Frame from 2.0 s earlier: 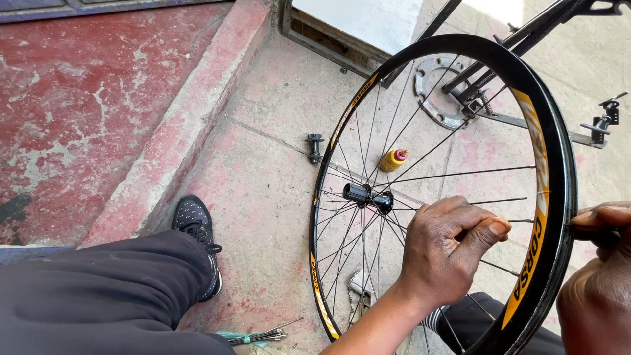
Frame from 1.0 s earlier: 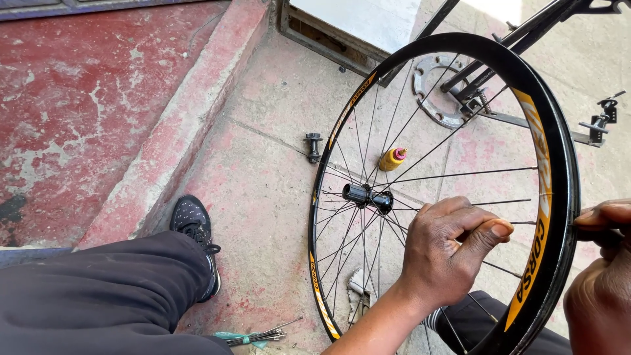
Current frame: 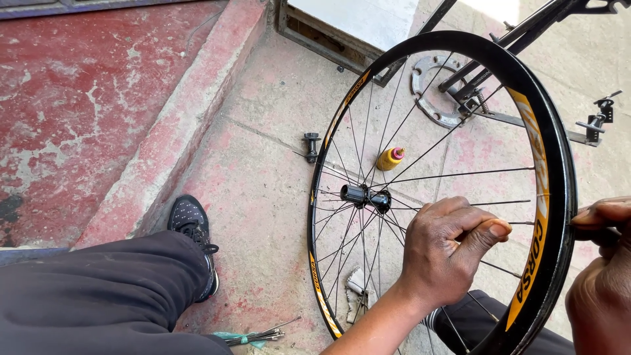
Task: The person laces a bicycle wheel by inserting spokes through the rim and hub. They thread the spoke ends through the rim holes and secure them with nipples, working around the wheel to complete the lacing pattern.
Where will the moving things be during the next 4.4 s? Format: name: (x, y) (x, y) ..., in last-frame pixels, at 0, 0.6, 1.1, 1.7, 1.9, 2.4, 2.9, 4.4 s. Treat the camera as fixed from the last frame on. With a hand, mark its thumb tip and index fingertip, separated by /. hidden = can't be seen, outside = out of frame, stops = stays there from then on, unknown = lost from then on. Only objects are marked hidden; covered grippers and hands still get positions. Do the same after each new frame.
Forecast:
black bicycle wheel with orange decals: (412, 195) (409, 193) (411, 218) (413, 244) (406, 243) (409, 244) (438, 265) (416, 261)
loose black spoke: hidden hidden outside outside outside outside outside (544, 76)
left hand: (502, 225)/(506, 234) (510, 221)/(519, 221) (511, 237)/(505, 222) (489, 244)/(494, 233) (483, 229)/(487, 225) (459, 223)/(453, 212) (474, 215)/(473, 195) (455, 199)/(444, 190)
right hand: (606, 215)/(592, 216) outside/(585, 220) (609, 208)/(571, 218) (569, 266)/(556, 247) (535, 248)/(532, 230) (519, 222)/(517, 229) (537, 185)/(549, 199) (496, 164)/(499, 174)

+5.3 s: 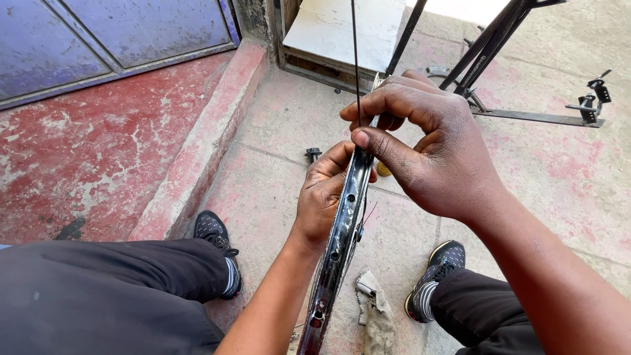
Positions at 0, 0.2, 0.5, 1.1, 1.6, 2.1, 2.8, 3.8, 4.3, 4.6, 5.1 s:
black bicycle wheel with orange decals: (347, 217) (349, 216) (350, 216) (355, 216) (361, 217) (357, 218) (361, 217) stops
loose black spoke: (356, 64) (364, 63) (362, 62) (369, 62) (378, 60) (365, 60) (383, 58) (378, 55) (382, 54) (375, 56) (450, 34)
left hand: (362, 171)/(368, 162) (364, 160)/(371, 154) (367, 160)/(375, 157) (374, 161)/(384, 160) (374, 163)/(376, 157) (372, 167)/(378, 153) (368, 160)/(374, 153) (377, 163)/(386, 153) (373, 160)/(377, 155) (377, 162)/(379, 155) (361, 151)/(374, 147)
right hand: (352, 131)/(346, 118) (359, 128)/(353, 121) (356, 128)/(350, 121) (358, 129)/(354, 124) (360, 120)/(356, 115) (351, 130)/(347, 122) (363, 120)/(365, 116) (371, 106)/(353, 112) (365, 111)/(371, 119) (372, 116)/(353, 98) (431, 67)/(417, 62)

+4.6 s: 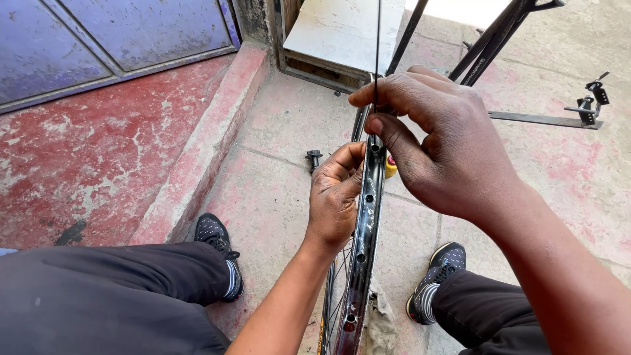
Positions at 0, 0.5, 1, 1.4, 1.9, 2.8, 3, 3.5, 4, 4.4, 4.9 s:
black bicycle wheel with orange decals: (363, 219) (366, 218) (363, 217) (364, 215) (327, 217) (310, 208) (303, 208) (303, 207) (309, 207) (314, 204) (301, 193)
loose black spoke: (378, 61) (451, 39) (451, 49) (461, 50) (387, 74) (343, 76) (311, 76) (337, 79) (349, 75) (374, 75) (381, 90)
left hand: (379, 165)/(381, 158) (363, 154)/(376, 150) (374, 158)/(381, 156) (366, 148)/(374, 139) (330, 111)/(340, 140) (308, 120)/(323, 127) (293, 114)/(310, 140) (300, 114)/(318, 129) (308, 118)/(323, 119) (320, 122)/(329, 113) (319, 172)/(312, 137)
right hand: (375, 120)/(356, 102) (433, 71)/(419, 67) (452, 106)/(441, 100) (401, 119)/(410, 119) (341, 134)/(342, 126) (312, 129)/(320, 128) (311, 143)/(312, 146) (320, 132)/(317, 140) (315, 128)/(317, 124) (318, 123)/(325, 132) (335, 150)/(337, 138)

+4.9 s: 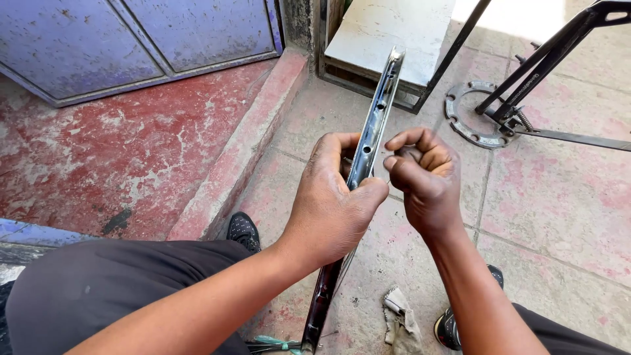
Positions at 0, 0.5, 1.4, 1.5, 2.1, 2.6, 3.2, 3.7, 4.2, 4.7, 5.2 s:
black bicycle wheel with orange decals: (355, 202) (363, 202) (362, 183) (363, 184) (351, 165) (362, 134) (355, 135) (344, 191) (344, 210) (361, 207) (370, 210)
loose black spoke: (444, 104) (438, 84) (377, 104) (382, 95) (406, 152) (414, 190) (413, 189) (460, 135) (476, 140) (495, 143) (470, 149)
small brass spoke nipple: hidden hidden hidden hidden hidden hidden hidden (451, 148) (427, 233) (420, 241) (421, 248)
left hand: (376, 183)/(368, 147) (377, 212)/(369, 171) (376, 175)/(375, 162) (375, 177)/(378, 165) (364, 168)/(372, 143) (367, 178)/(378, 149) (369, 181)/(379, 160) (376, 214)/(383, 188) (384, 226)/(386, 238) (406, 237)/(406, 221) (413, 244)/(408, 222)
right hand: (388, 161)/(391, 149) (395, 134)/(395, 144) (377, 168)/(375, 171) (381, 165)/(380, 169) (425, 219)/(420, 216) (397, 201)/(397, 200) (422, 195)/(424, 197) (449, 156)/(469, 154) (434, 242)/(436, 232) (424, 256)/(431, 243) (429, 256)/(433, 240)

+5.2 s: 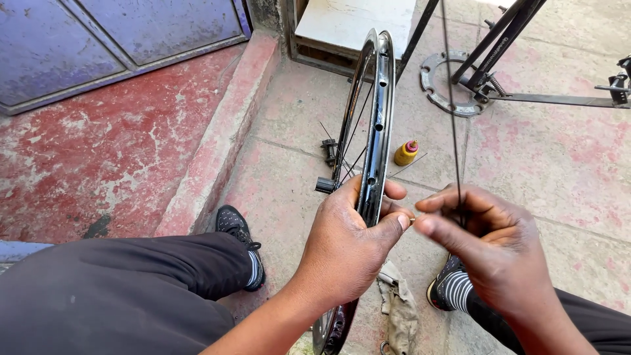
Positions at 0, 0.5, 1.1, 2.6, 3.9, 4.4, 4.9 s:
black bicycle wheel with orange decals: (357, 187) (355, 186) (352, 186) (354, 188) (375, 198) stops
loose black spoke: (453, 113) (555, 203) (537, 213) (527, 227) (549, 221) (543, 227) (548, 206)
small brass spoke nipple: (412, 219) (411, 213) (409, 211) (412, 216) (426, 227) (423, 224) hidden
left hand: (403, 216)/(397, 194) (402, 210)/(397, 191) (402, 209)/(395, 190) (402, 212)/(396, 193) (437, 248)/(437, 225) (441, 247)/(438, 223) (439, 239)/(428, 211)
right hand: (420, 226)/(422, 211) (533, 203)/(499, 199) (513, 215)/(483, 208) (473, 211)/(477, 230) (504, 195)/(487, 250) (459, 210)/(455, 236) (428, 201)/(443, 225)

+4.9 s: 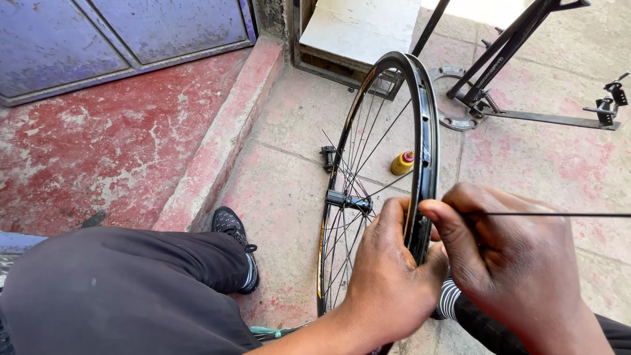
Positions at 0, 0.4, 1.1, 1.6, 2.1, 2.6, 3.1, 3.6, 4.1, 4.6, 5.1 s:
black bicycle wheel with orange decals: (375, 201) (364, 195) (350, 193) (343, 190) (342, 185) (344, 195) (348, 209) stops
loose black spoke: (542, 214) (466, 105) (406, 80) (329, 59) (305, 60) (315, 53) (310, 60) (310, 59) (312, 60) (317, 61) (317, 61)
left hand: (439, 243)/(429, 216) (420, 209)/(407, 192) (384, 172)/(368, 174) (382, 163)/(361, 168) (350, 137)/(344, 114) (348, 124)/(349, 128) (345, 136)/(348, 142) (345, 133)/(352, 140) (344, 132)/(352, 140) (350, 133)/(356, 142) (349, 131)/(355, 139)
right hand: (431, 206)/(443, 230) (389, 163)/(418, 186) (355, 140)/(393, 156) (380, 158)/(381, 157) (346, 180)/(340, 185) (353, 175)/(341, 176) (359, 182)/(345, 179) (357, 181)/(344, 178) (357, 182)/(346, 182) stops

